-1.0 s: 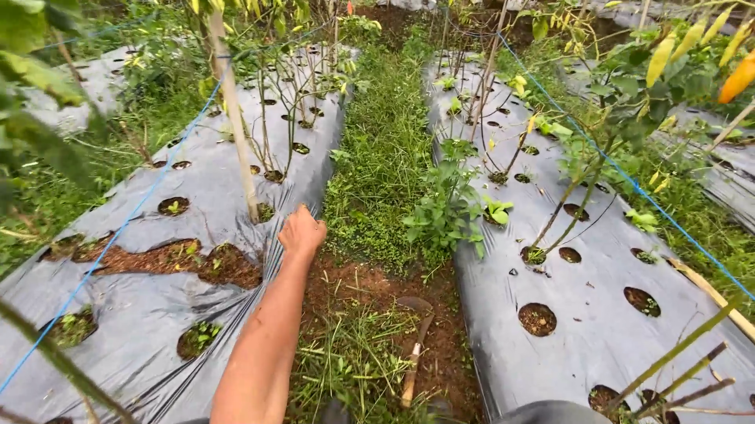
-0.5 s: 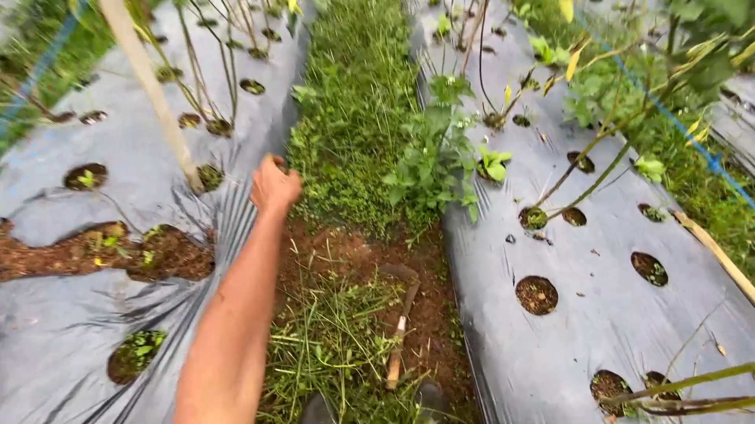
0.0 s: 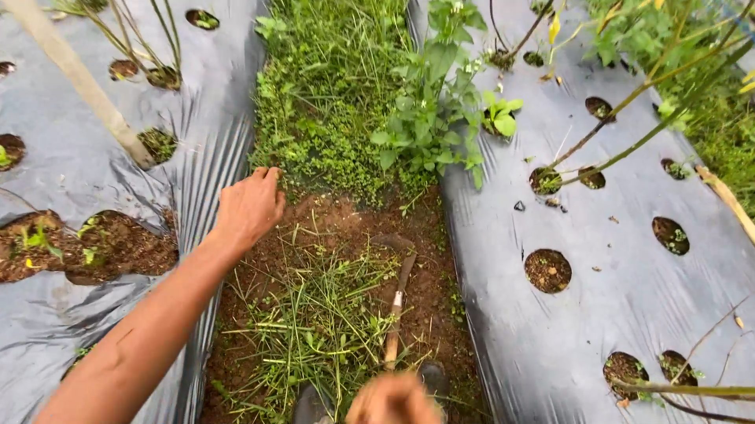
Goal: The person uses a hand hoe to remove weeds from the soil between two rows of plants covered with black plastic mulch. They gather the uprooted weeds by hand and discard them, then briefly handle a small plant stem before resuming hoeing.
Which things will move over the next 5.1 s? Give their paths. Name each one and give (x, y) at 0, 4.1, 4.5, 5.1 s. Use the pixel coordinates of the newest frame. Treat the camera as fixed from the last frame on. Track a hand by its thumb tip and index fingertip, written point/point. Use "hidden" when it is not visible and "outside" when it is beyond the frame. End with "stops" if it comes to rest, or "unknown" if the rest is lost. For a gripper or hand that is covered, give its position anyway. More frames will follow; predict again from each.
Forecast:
curved hand hoe with wooden handle: (400, 291) (376, 169) (368, 137) (347, 143)

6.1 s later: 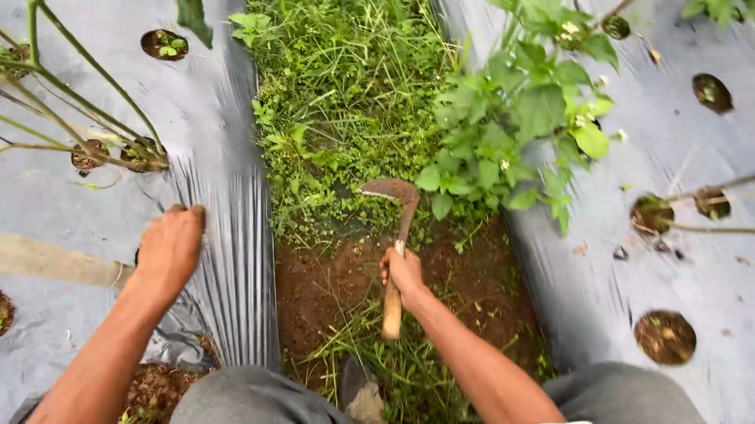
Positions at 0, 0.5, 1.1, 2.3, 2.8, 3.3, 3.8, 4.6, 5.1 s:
curved hand hoe with wooden handle: (401, 240) (439, 255) (484, 285) (505, 239) (482, 273) (518, 261) (499, 228) (497, 215) (497, 220)
bunch of tall broad-leaved weeds: (513, 118) (513, 118) (513, 118) (513, 118) (513, 118) (511, 114) (372, 118) (356, 177) (351, 165)
left hand: (194, 231)/(197, 230) (363, 311)/(364, 279) (453, 241)/(460, 226) (436, 204)/(438, 200) (400, 214)/(407, 216) (450, 206)/(480, 193) (445, 173)/(447, 162) (419, 190)/(432, 172) (430, 176)/(455, 156)
right hand: (386, 258)/(384, 266) (424, 272)/(426, 269) (462, 293)/(465, 287) (479, 247)/(486, 244) (469, 281)/(473, 282) (493, 260)/(509, 270) (479, 237)/(484, 241) (477, 225)/(486, 226) (477, 229)/(487, 234)

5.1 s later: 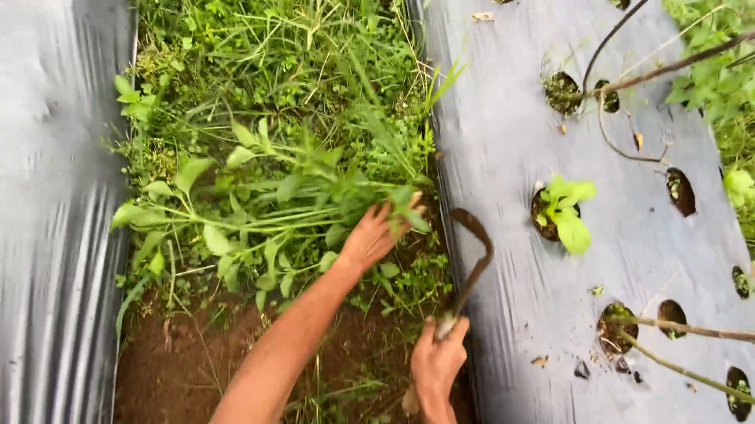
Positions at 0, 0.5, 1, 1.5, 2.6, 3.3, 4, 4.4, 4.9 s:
curved hand hoe with wooden handle: (455, 309) (430, 265) (439, 275) (464, 267) (470, 372) (462, 376) (419, 358) (393, 353) (429, 358)
bunch of tall broad-leaved weeds: (277, 212) (276, 226) (279, 243) (275, 292) (287, 272) (265, 297) (243, 323) (229, 320) (210, 381)
left hand: (379, 225)/(414, 209) (385, 218)/(387, 219) (358, 247)/(373, 233) (345, 279)/(352, 274) (426, 275)/(436, 265) (414, 300)/(395, 278) (346, 270)/(348, 263) (321, 264)/(326, 280) (287, 259)/(289, 284)
right hand: (430, 318)/(440, 323) (417, 272)/(427, 267) (414, 287)/(422, 287) (434, 278)/(458, 272) (437, 373)/(471, 376) (431, 380)/(438, 382) (396, 363)/(398, 367) (375, 357)/(379, 348) (402, 361)/(406, 372)

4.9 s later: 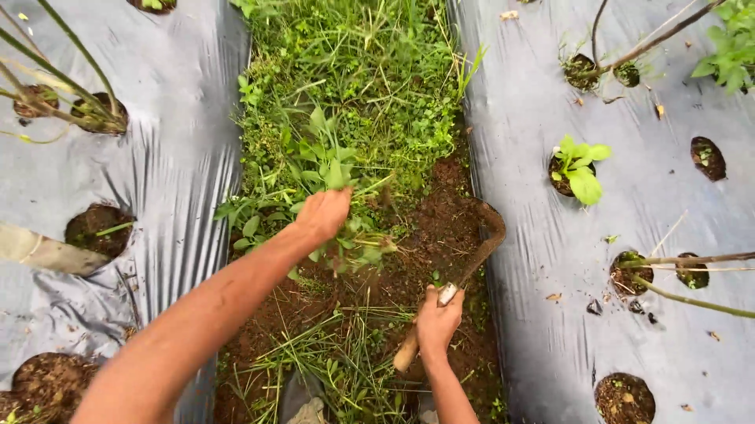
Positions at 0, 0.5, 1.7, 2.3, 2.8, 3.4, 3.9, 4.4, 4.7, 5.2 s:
curved hand hoe with wooden handle: (455, 285) (449, 277) (434, 224) (404, 256) (420, 228) (368, 312) (350, 288) (360, 261) (409, 195) (377, 205)
bunch of tall broad-leaved weeds: (309, 200) (300, 245) (292, 266) (291, 262) (292, 270) (290, 272) (284, 272) (290, 267) (293, 278) (296, 284)
left hand: (346, 195)/(347, 215) (321, 277)/(327, 282) (298, 313)/(301, 290) (294, 316)/(293, 295) (291, 319)/(290, 296) (288, 318)/(276, 298) (279, 324)/(264, 306) (278, 333)/(261, 314) (276, 339)/(259, 322) (273, 354)/(264, 339)
right hand: (433, 286)/(436, 295) (427, 283)/(430, 285) (415, 231)/(418, 228) (385, 266)/(386, 263) (394, 240)/(392, 241) (353, 317)/(352, 324) (342, 298)/(340, 301) (354, 271)/(350, 274) (402, 198)/(389, 209) (379, 195)/(372, 214)

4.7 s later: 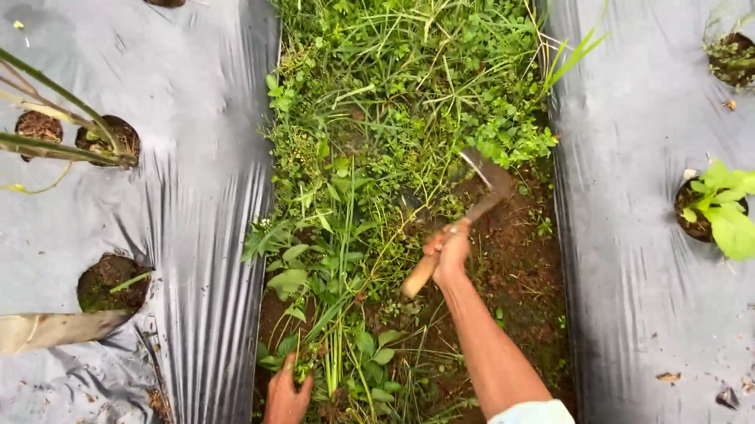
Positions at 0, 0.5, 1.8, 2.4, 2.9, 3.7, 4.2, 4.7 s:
curved hand hoe with wooden handle: (465, 220) (424, 231) (442, 231) (468, 256) (423, 284) (462, 347) (423, 296) (395, 245)
bunch of tall broad-leaved weeds: (328, 300) (331, 305) (328, 313) (330, 311) (331, 313) (331, 330) (332, 321) (327, 315)
left hand: (311, 372)/(293, 349) (308, 385)/(299, 365) (310, 394)/(296, 370) (318, 405)/(327, 378) (319, 404)/(331, 376) (324, 412)/(331, 379) (317, 422)/(333, 390) (323, 423)/(333, 392)
right hand: (456, 222)/(439, 237) (426, 218)/(418, 242) (440, 232)/(428, 251) (467, 263)/(457, 284) (434, 279)/(424, 308) (462, 335)/(448, 363) (424, 292)/(411, 321) (395, 235)/(391, 261)

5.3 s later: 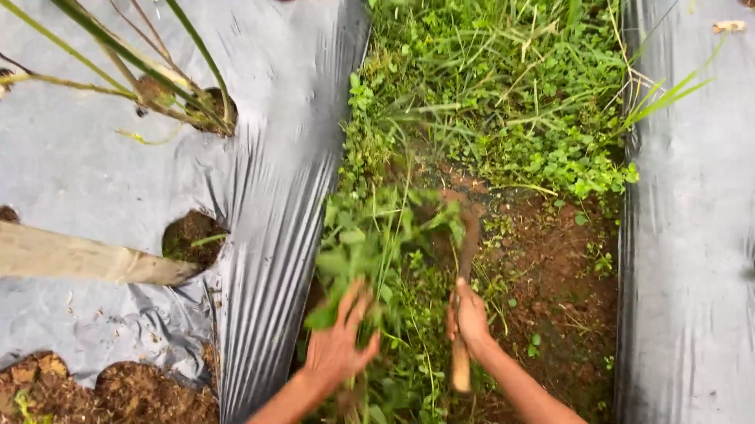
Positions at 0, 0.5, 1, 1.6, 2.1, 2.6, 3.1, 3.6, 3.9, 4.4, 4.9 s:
curved hand hoe with wooden handle: (462, 280) (459, 277) (467, 274) (427, 260) (415, 262) (490, 251) (439, 265) (434, 265) (420, 274) (498, 268) (514, 308)
bunch of tall broad-leaved weeds: (372, 271) (390, 279) (395, 303) (392, 305) (408, 353) (400, 345) (397, 367) (400, 390) (390, 385) (407, 394) (406, 386)
left hand: (380, 339)/(368, 296) (360, 183)/(374, 140) (379, 259)/(380, 257) (375, 255)/(376, 254) (398, 323)/(400, 319) (374, 306)/(356, 270) (358, 364)/(364, 335) (360, 390)/(364, 356) (357, 389)/(360, 356) (366, 382)/(369, 349) (359, 382)/(363, 345)
right hand: (459, 284)/(453, 309) (459, 279)/(446, 298) (468, 271)/(454, 289) (426, 263)/(419, 282) (426, 260)/(419, 282) (487, 252)/(472, 270) (436, 266)/(435, 295) (429, 265)/(425, 294) (418, 276)/(416, 303) (491, 271)/(486, 296) (513, 310)/(507, 334)

